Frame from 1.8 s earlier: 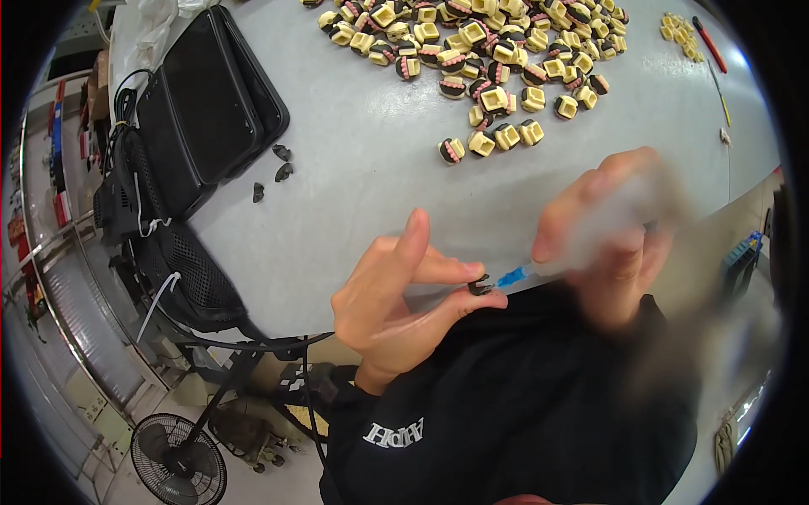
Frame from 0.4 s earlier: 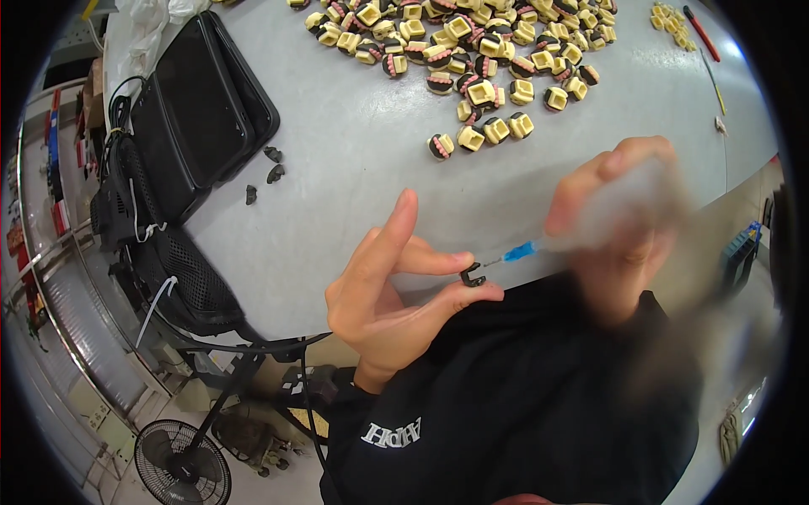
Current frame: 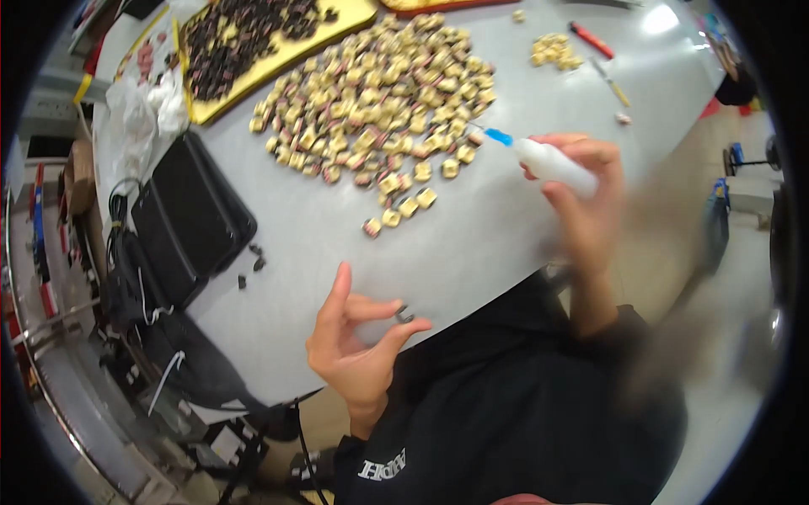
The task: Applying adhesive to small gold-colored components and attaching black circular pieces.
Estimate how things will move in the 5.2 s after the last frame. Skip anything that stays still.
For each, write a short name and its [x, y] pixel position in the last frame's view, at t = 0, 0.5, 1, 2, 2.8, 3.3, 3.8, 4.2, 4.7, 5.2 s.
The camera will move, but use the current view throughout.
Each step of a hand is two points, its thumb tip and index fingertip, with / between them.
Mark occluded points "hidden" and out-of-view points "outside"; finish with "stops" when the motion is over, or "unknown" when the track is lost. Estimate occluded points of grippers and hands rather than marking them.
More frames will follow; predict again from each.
small black curved piece: [403, 313] [422, 345] [414, 351] [394, 362] [395, 359] hidden hidden hidden hidden hidden
left hand: [427, 321]/[344, 263] [441, 347]/[358, 296] [430, 352]/[350, 306] [412, 361]/[362, 337] [402, 364]/[362, 352] [383, 347]/[382, 350] [384, 361]/[386, 367] [433, 455]/[440, 470] [432, 456]/[426, 469] [309, 403]/[293, 386]
right hand: [549, 180]/[567, 147] [618, 156]/[632, 131] [608, 75]/[608, 62] [415, 360]/[403, 324] [401, 367]/[387, 314] [393, 363]/[404, 304] [399, 371]/[406, 319] [448, 462]/[449, 423] [564, 359]/[590, 349] [593, 304]/[607, 306]

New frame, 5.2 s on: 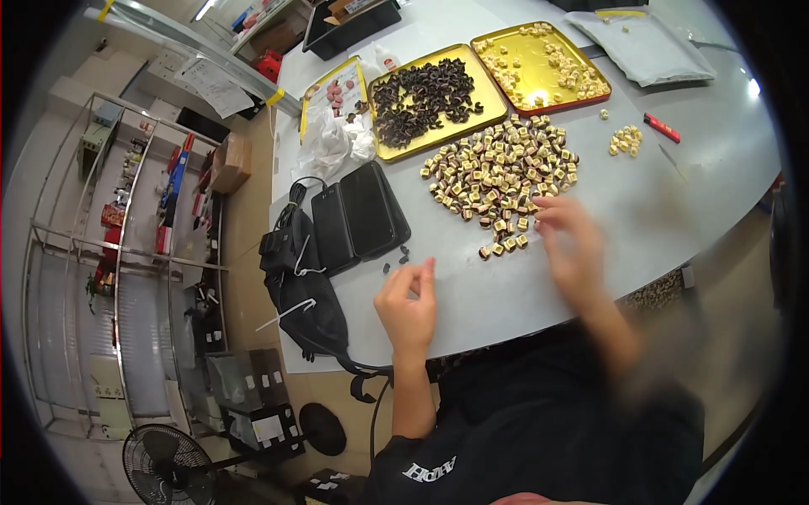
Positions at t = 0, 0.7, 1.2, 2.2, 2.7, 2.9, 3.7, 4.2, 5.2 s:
white glue bottle with blue needle tip: [608, 215] [608, 215] [608, 215] [608, 215] [608, 215] [608, 215] hidden hidden [537, 237]
smartphone in dark case: [373, 208] [376, 188] [374, 187] [349, 199] [368, 192] [371, 191] [373, 202] stops
small black curved piece: [403, 259] [403, 259] [403, 259] [403, 259] [403, 259] [403, 259] [417, 265] [425, 269] [463, 303]
left hand: [424, 271]/[420, 260] [411, 189]/[361, 191] [407, 187]/[359, 188] [357, 185]/[368, 173] [402, 193]/[359, 199] [402, 194]/[361, 201] [407, 260]/[399, 257] [398, 258]/[398, 258] [432, 268]/[430, 253]
right hand: [548, 225]/[544, 215] [574, 215]/[569, 206] [564, 220]/[559, 211] unknown

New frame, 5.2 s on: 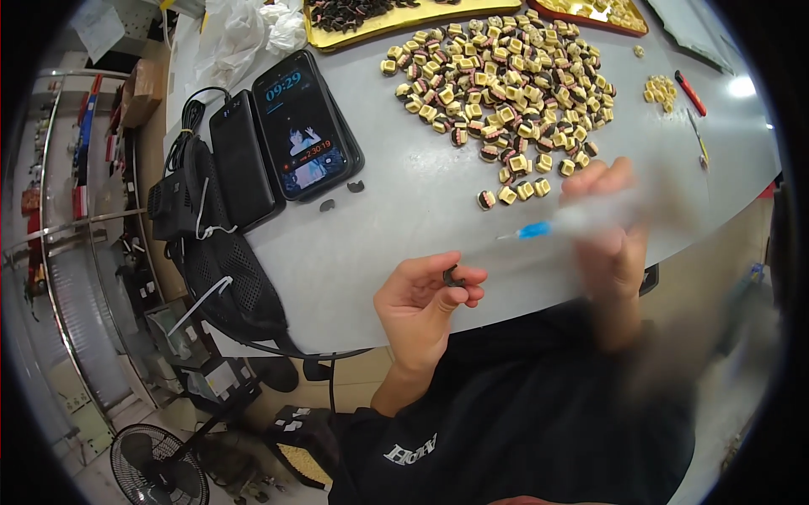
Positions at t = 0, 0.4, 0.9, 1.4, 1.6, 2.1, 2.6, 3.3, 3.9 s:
white glue bottle with blue needle tip: [592, 217] [607, 213] [598, 222] [594, 227] [593, 227] [595, 231] [595, 233] [640, 193] [611, 204]
small black curved piece: [451, 276] [473, 270] [499, 279] [501, 281] [500, 280] [502, 279] [505, 277] [499, 278] [503, 286]
left hand: [459, 294]/[449, 254] [489, 270]/[478, 242] [519, 272]/[514, 247] [521, 280]/[514, 248] [522, 282]/[512, 249] [522, 282]/[511, 248] [524, 283]/[512, 246] [526, 290]/[515, 257] [537, 315]/[528, 285]
right hand: [616, 240]/[596, 166] [650, 206]/[598, 164] [636, 203]/[594, 170] [628, 212]/[588, 176] [628, 212]/[588, 177] [623, 218]/[590, 183] [621, 209]/[590, 178] [641, 209]/[669, 186] [696, 176]/[707, 168]

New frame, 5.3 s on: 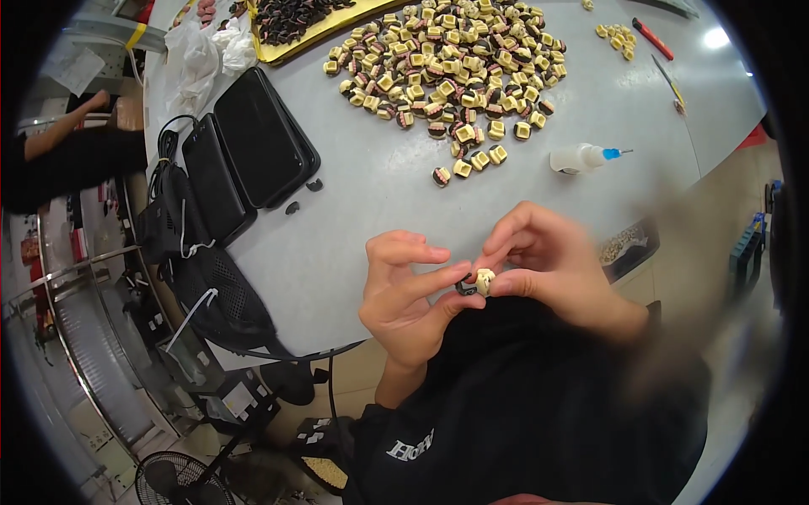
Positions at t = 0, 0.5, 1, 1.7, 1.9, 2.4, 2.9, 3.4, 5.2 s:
small black curved piece: [465, 287] [472, 285] [474, 282] [462, 277] [463, 277] [472, 240] hidden hidden hidden
small cream-gold component: [485, 280] [482, 276] [482, 275] [467, 271] [469, 271] [480, 241] [476, 273] [474, 266] hidden
left hand: [488, 302]/[464, 267] [489, 301]/[470, 266] [489, 297]/[472, 264] [479, 286]/[457, 263] [479, 285]/[459, 262] [476, 288]/[443, 255] [475, 277]/[462, 255] [462, 259]/[459, 253] [412, 327]/[404, 295]
right hand: [495, 286]/[491, 248] [492, 276]/[475, 243] [493, 280]/[470, 245] [474, 272]/[466, 263] [474, 268]/[462, 259] [484, 240]/[470, 224] [477, 270]/[488, 232] [480, 260]/[490, 226] [559, 296]/[585, 272]

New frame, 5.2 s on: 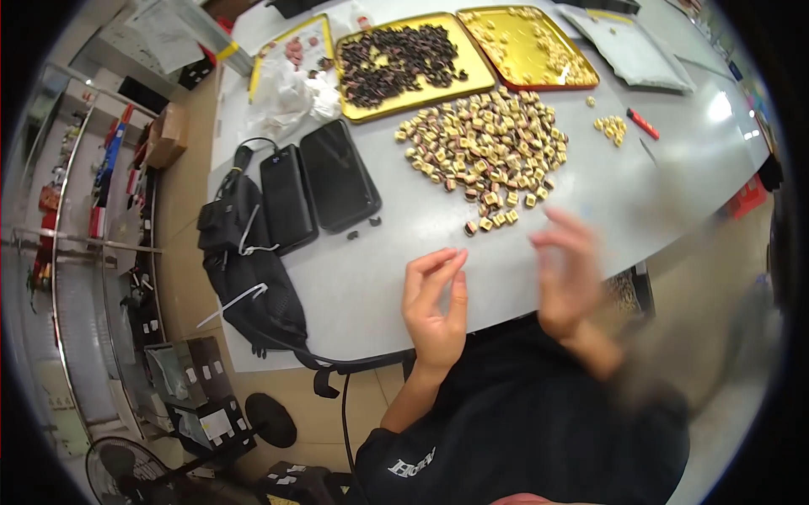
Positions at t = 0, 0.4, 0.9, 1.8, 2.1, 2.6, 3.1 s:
white glue bottle with blue needle tip: [569, 219] [569, 219] [569, 219] [583, 220] [577, 234] [558, 232] [572, 237]
small black curved piece: [374, 221] [374, 221] [389, 233] [415, 254] [457, 257] [480, 280] [471, 291]
left hand: [456, 275]/[455, 252] [387, 290]/[361, 270] [449, 309]/[439, 299] [404, 232]/[398, 214] [437, 234]/[432, 213] [463, 251]/[460, 233] [474, 249]/[454, 217]
right hand: [539, 246]/[546, 222] [669, 283]/[681, 275] [673, 301]/[681, 288] [561, 210]/[567, 184] [553, 200]/[554, 177] [531, 206]/[520, 184] [549, 171]/[521, 165]

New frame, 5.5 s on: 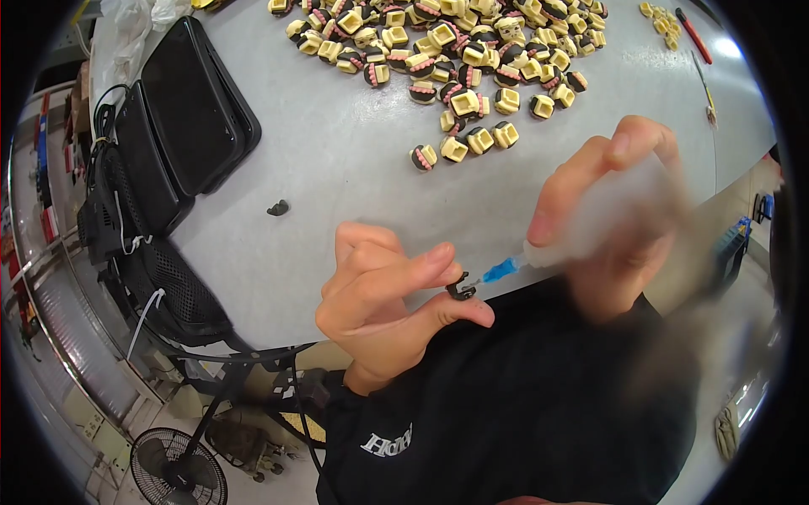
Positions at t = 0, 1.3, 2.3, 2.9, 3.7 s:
white glue bottle with blue needle tip: [600, 221] [611, 162] [612, 176] stops
small black curved piece: hidden [482, 347] [473, 384] [463, 383] hidden
small cream-gold component: hidden hidden [691, 311] [487, 367] [505, 383]
right hand: [679, 228]/[598, 121] [610, 188]/[648, 143] [695, 294]/[723, 288] [497, 365]/[506, 373] [515, 389]/[506, 339]

